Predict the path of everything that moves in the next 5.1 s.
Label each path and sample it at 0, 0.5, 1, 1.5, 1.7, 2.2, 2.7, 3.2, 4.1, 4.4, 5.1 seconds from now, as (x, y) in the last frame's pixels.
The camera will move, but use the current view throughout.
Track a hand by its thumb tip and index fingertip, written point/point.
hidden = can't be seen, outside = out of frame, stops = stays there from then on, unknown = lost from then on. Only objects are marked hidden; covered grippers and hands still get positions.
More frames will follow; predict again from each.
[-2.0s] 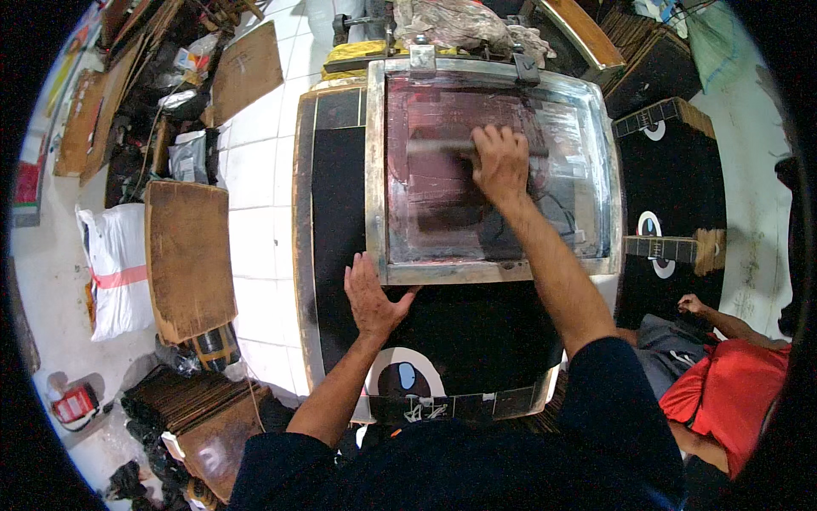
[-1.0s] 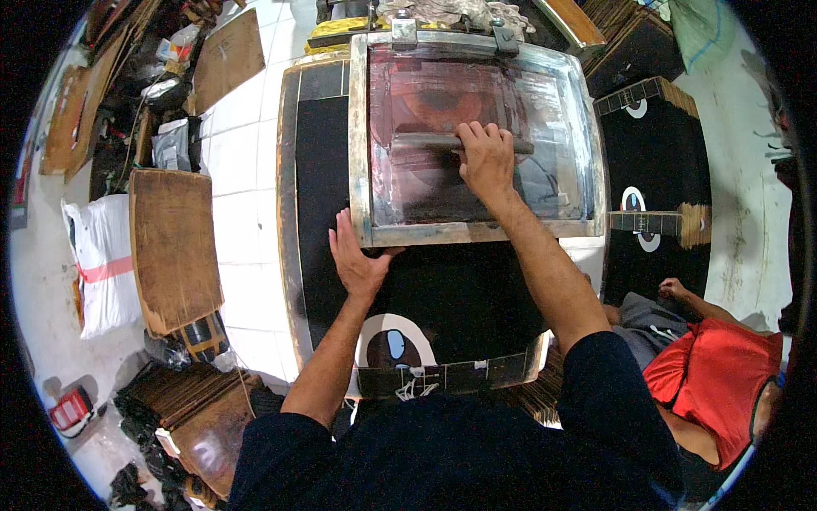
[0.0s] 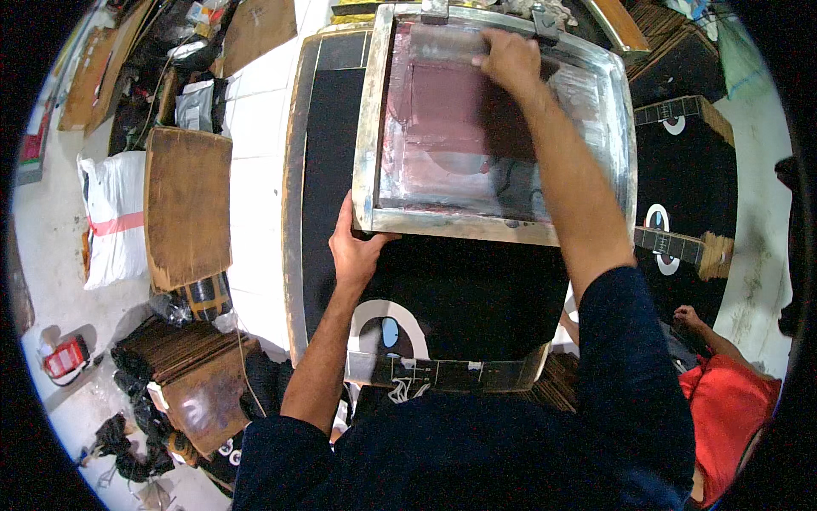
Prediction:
wooden squeegee: (483, 51) (500, 183) hidden hidden hidden hidden hidden hidden hidden hidden hidden
hinged screen printing frame: (495, 128) (501, 137) outside outside outside outside outside outside outside outside outside
board with black printed fabric and yellow mark: hidden hidden hidden (342, 260) (343, 256) (314, 232) (251, 274) (339, 258) (396, 193) (420, 203) (435, 226)
left hand: (393, 231)/(352, 189) (398, 225)/(329, 172) (292, 225)/(279, 217) (347, 337)/(335, 323) (344, 340)/(328, 321) (293, 334)/(290, 328) (204, 286)/(196, 281) (467, 421)/(481, 411) (254, 306)/(264, 311) (272, 317)/(285, 318) (316, 339)/(300, 329)
right hand: (477, 65)/(482, 39) (510, 189)/(506, 165) unknown

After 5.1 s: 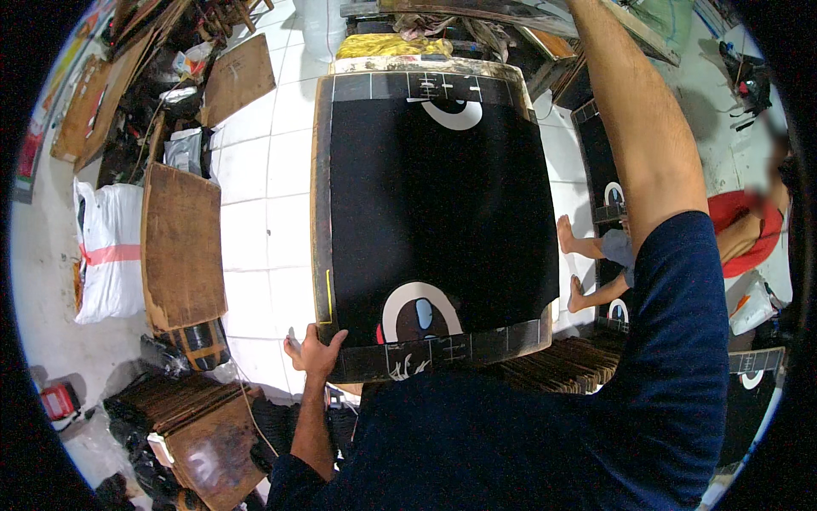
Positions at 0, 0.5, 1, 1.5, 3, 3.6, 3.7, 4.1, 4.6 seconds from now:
wooden squeegee: hidden hidden hidden (504, 130) (464, 97) (467, 130) (470, 126) (471, 112) (457, 73)
hinged screen printing frame: (536, 13) (541, 24) (523, 7) (506, 109) (475, 131) (478, 130) (479, 131) (478, 130) (475, 126)
left hand: (346, 331)/(326, 327) (343, 320)/(316, 312) (343, 309)/(315, 307) (360, 154)/(391, 153) (421, 225)/(380, 190) (418, 217)/(380, 184) stops
right hand: outside outside outside (508, 124)/(503, 112) (466, 106)/(463, 86) (477, 136)/(472, 121) (477, 130)/(471, 115) (472, 123)/(469, 101) (458, 83)/(455, 65)

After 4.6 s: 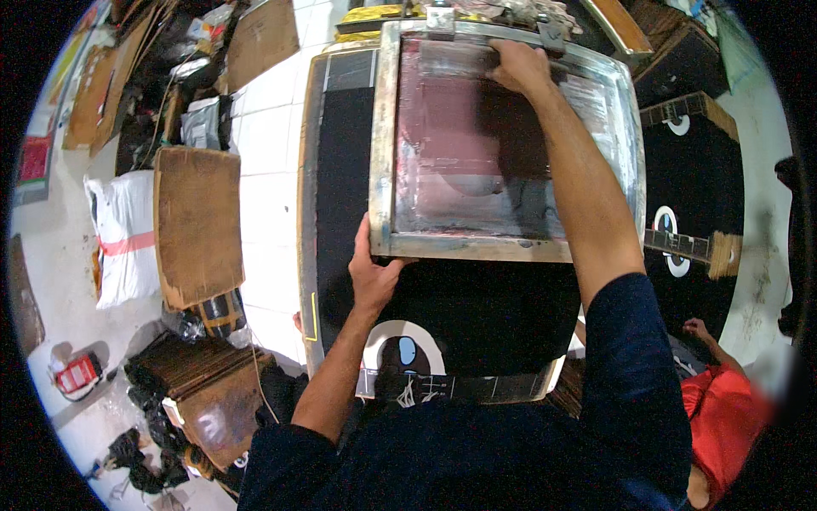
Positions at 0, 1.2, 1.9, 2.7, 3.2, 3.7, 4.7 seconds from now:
hinged screen printing frame: (506, 143) (590, 9) outside outside outside outside outside
board with black printed fabric: hidden hidden (355, 281) (358, 281) (301, 270) (247, 352) (376, 257)
left hand: (412, 254)/(368, 212) (288, 275)/(294, 279) (359, 348)/(358, 342) (354, 363)/(345, 354) (287, 322)/(283, 315) (255, 409)/(243, 406) (391, 330)/(365, 310)

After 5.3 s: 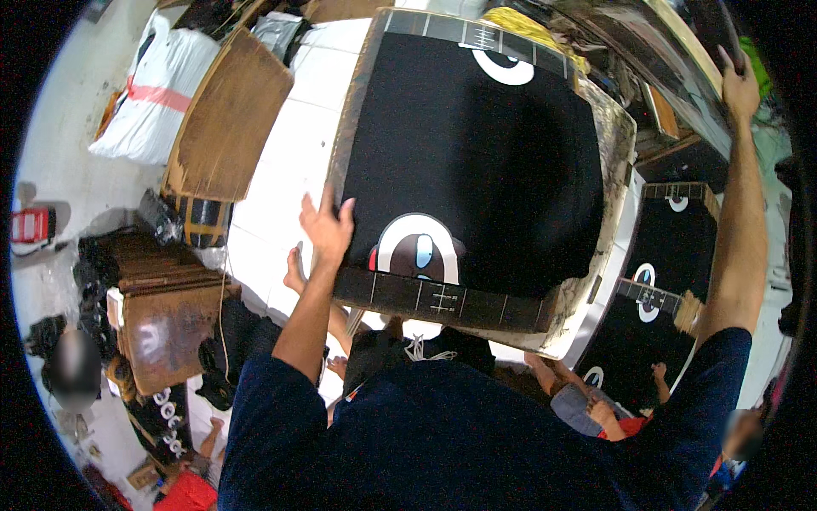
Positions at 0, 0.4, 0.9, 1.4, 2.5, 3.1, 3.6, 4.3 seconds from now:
wooden squeegee: (717, 32) hidden hidden hidden hidden (607, 166) (584, 99) (584, 96)
hinged screen printing frame: (651, 57) (684, 87) (691, 98) (690, 100) (688, 82) (623, 152) (578, 148) (577, 147)
board with black printed fabric: (466, 172) (467, 171) (515, 218) (493, 210) (499, 197) (509, 199) stops
left hand: (351, 201)/(327, 188) (311, 218)/(321, 237) (367, 222)/(368, 239) (369, 246)/(354, 241) (381, 225)/(350, 218) (484, 111)/(497, 133) (488, 200)/(474, 150) (488, 202)/(476, 152)

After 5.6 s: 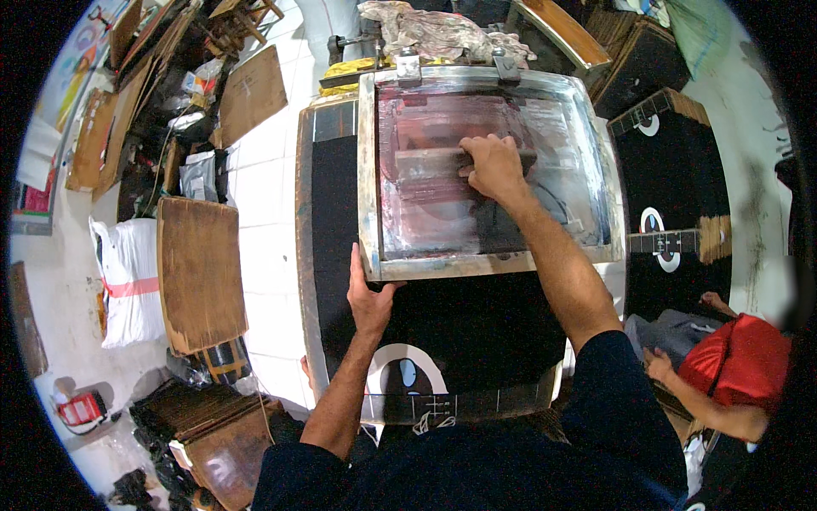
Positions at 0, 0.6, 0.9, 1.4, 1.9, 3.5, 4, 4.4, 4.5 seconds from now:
wooden squeegee: (465, 162) (461, 174) (483, 215) outside hidden hidden hidden outside outside
hinged screen printing frame: (488, 174) (483, 170) (499, 177) (510, 60) hidden hidden (515, 3) outside outside
board with black printed fabric and white line: hidden hidden hidden hidden hidden (362, 324) (276, 301) (219, 396) (225, 402)
left hand: (398, 279)/(355, 244) (398, 279)/(354, 243) (398, 273)/(349, 232) (268, 261)/(268, 256) (364, 396)/(367, 395) (362, 415)/(358, 406) (271, 343)/(271, 342) (240, 429)/(228, 417) (260, 440)/(248, 429)
right hand: (462, 167)/(462, 144) (460, 182)/(455, 164) (485, 217)/(481, 200) outside outside unknown

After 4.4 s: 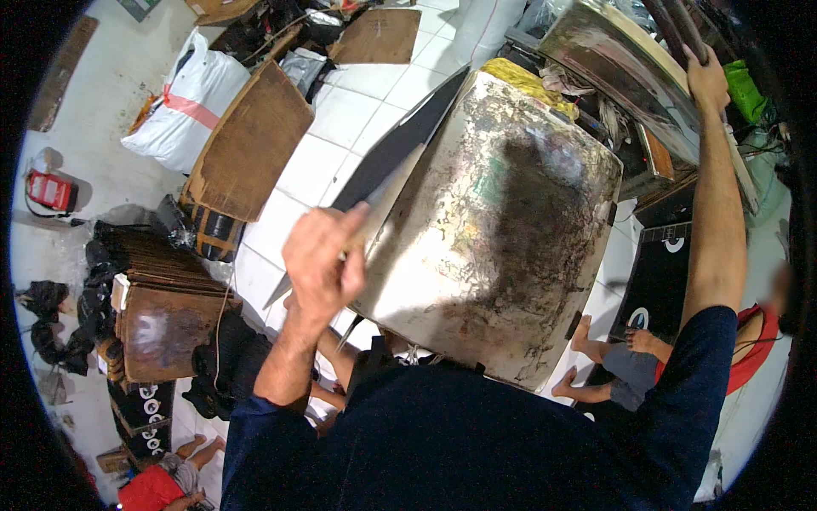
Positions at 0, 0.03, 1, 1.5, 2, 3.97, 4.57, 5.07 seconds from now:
wooden squeegee: (680, 28) (677, 29) hidden hidden hidden hidden (616, 154) (572, 148)
hinged screen printing frame: (638, 89) (638, 89) hidden hidden (677, 149) hidden (612, 163) (568, 183)
board with black printed fabric and white line: (377, 179) (386, 180) (449, 226) (454, 229) (500, 255) (487, 236) (498, 234) (498, 234)
left hand: (352, 229)/(368, 203) (374, 248)/(394, 219) (348, 275)/(348, 260) (308, 257)/(318, 268) (357, 253)/(358, 265) (370, 265)/(341, 252) (471, 124)/(488, 139) (477, 235)/(459, 185)

